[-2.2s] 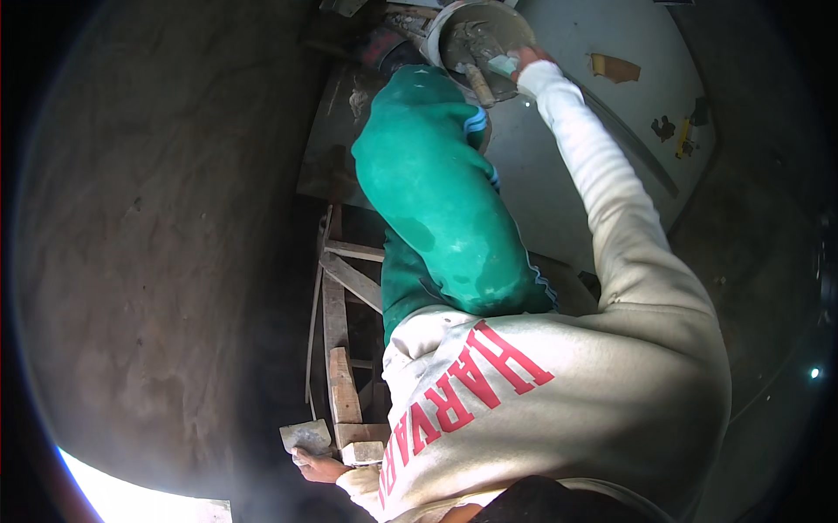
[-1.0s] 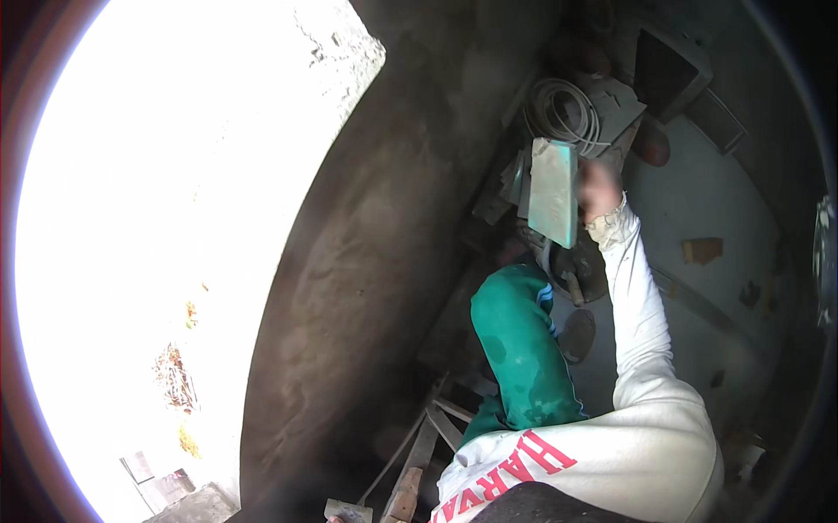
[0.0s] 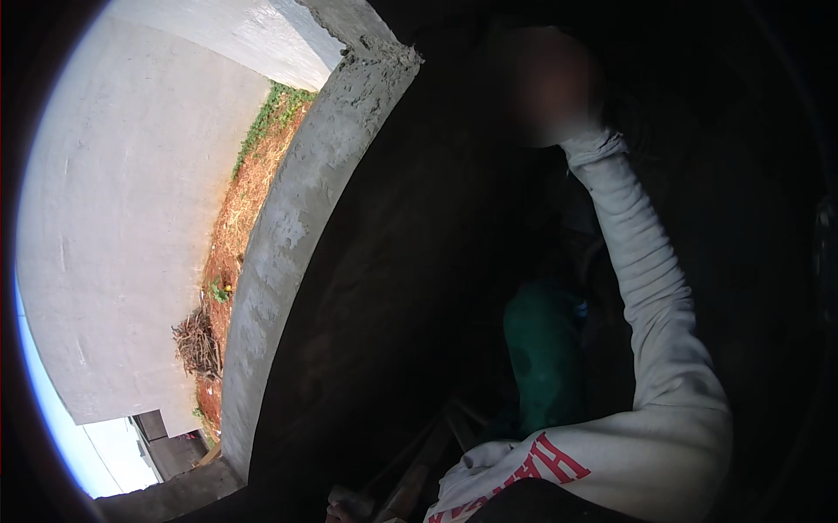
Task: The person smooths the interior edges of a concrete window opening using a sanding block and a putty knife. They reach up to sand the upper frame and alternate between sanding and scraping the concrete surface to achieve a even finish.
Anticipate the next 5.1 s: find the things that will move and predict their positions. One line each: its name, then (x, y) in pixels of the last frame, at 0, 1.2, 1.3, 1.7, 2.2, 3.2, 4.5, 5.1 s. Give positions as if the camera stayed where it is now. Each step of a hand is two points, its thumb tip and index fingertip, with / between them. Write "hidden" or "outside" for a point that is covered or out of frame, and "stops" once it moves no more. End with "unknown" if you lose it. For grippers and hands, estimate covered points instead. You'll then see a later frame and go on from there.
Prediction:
green sanding float: hidden (442, 47) (429, 57) (410, 64) (478, 30) (410, 42) outside outside
left hand: (331, 492)/(330, 496) (320, 499)/(328, 502) (326, 499)/(334, 504) (326, 496)/(334, 502) (326, 487)/(333, 494) (323, 492)/(331, 498) (344, 472)/(342, 474) (356, 481)/(351, 483)
right hand: (534, 60)/(504, 38) (491, 55)/(465, 22) (479, 52)/(453, 18) (472, 51)/(436, 18) (508, 37)/(480, 8) (463, 39)/(430, 9) outside outside

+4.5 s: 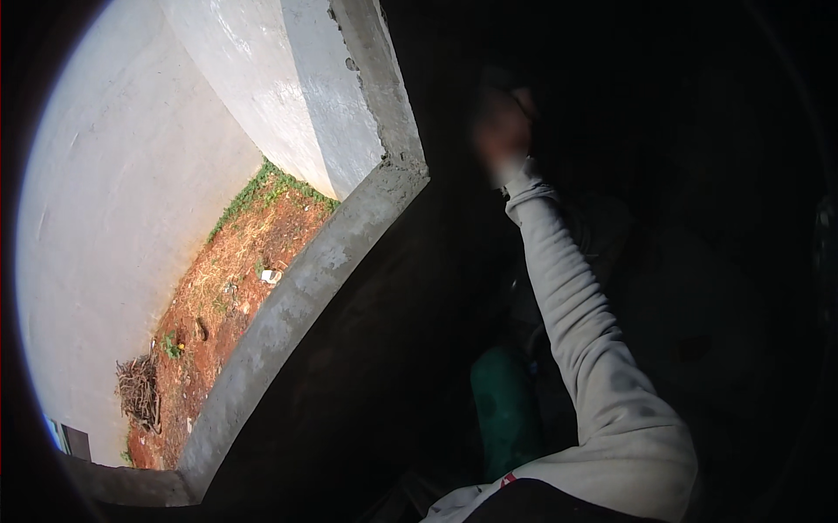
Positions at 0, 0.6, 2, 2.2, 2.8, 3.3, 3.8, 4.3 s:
green sanding float: (495, 94) (471, 107) hidden (553, 358) (558, 339) (573, 349) (566, 359) (567, 300)
right hand: (495, 101)/(480, 82) (488, 81)/(479, 62) (581, 353)/(586, 346) (564, 364)/(566, 358) (558, 329)/(555, 323) (563, 333)/(560, 330) (556, 343)/(561, 340) (569, 287)/(551, 276)

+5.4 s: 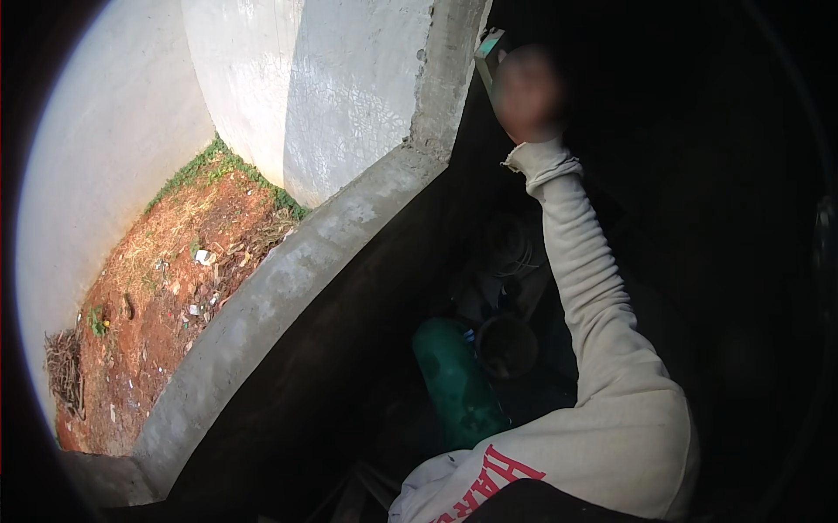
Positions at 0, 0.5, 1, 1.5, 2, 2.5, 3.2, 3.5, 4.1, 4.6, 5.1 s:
green sanding float: (491, 68) (499, 24) (532, 28) outside outside outside (526, 94) (514, 37) (488, 59) (482, 51) (475, 44)
right hand: (514, 68)/(499, 50) (524, 29)/(507, 9) (543, 30)/(527, 12) outside outside outside (539, 69)/(533, 56) (534, 49)/(514, 31) (497, 37)/(485, 31) (496, 34)/(478, 25) (500, 2)/outside

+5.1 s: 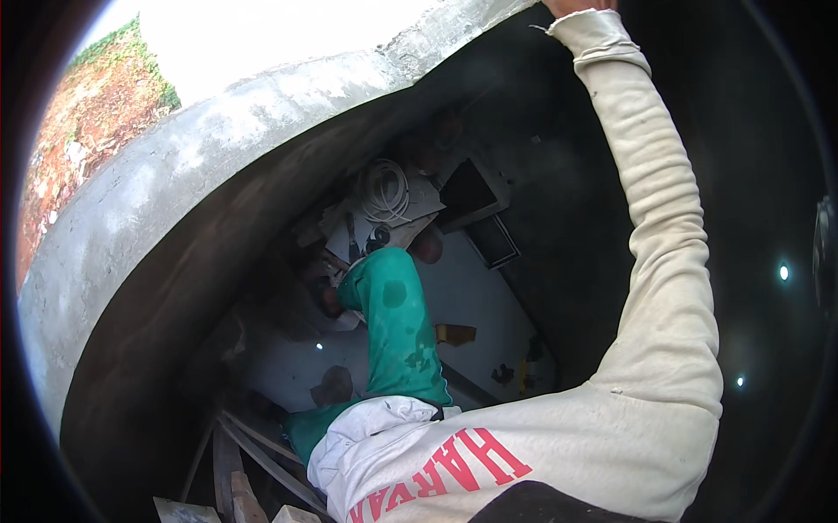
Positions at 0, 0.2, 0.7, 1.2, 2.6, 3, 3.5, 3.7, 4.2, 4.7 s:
green sanding float: (506, 6) (504, 4) outside (560, 13) outside outside (521, 11) (487, 25) (421, 62) (401, 200)
left hand: outside outside outside outside (184, 522)/outside outside outside outside/(178, 522) outside/(176, 522) outside
right hand: outside (510, 21)/(505, 12) (503, 16)/(500, 7) (574, 15)/(580, 8) outside outside outside (453, 56)/(454, 54) (434, 61)/(433, 54) (405, 180)/(394, 163)

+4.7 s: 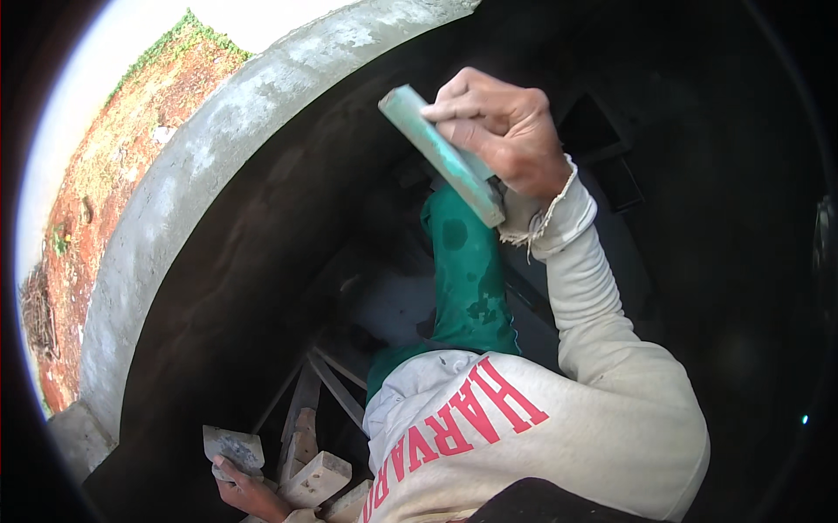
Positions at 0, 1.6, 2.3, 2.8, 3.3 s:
green sanding float: (443, 154) (502, 235) (489, 259) (495, 259) (541, 247)
metal putty knife: (233, 450) (303, 327) (297, 362) (290, 354) (337, 340)
left hand: (216, 452)/(230, 449) (311, 334)/(294, 349) (299, 365)/(282, 384) (294, 357)/(276, 374) (333, 326)/(323, 335)
right hand: (445, 130)/(427, 112) (511, 235)/(506, 233) (505, 253)/(496, 256) (510, 260)/(497, 259) (566, 255)/(546, 229)

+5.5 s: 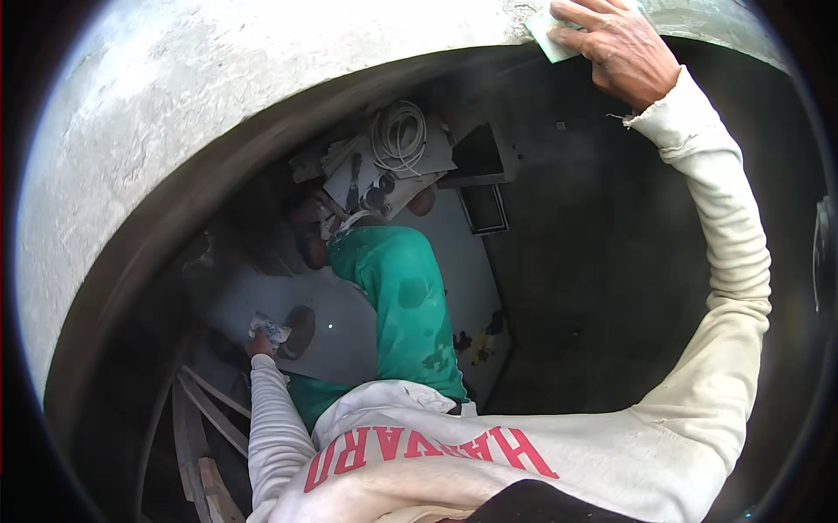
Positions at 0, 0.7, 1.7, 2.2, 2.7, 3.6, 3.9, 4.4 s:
green sanding float: (557, 33) (569, 16) (525, 17) (525, 13) (526, 12) (510, 0) hidden hidden
right hand: (593, 62)/(579, 46) (612, 19)/(588, 4) (562, 17)/(561, 16) (557, 15)/(559, 11) (557, 4)/(558, 2) outside outside outside

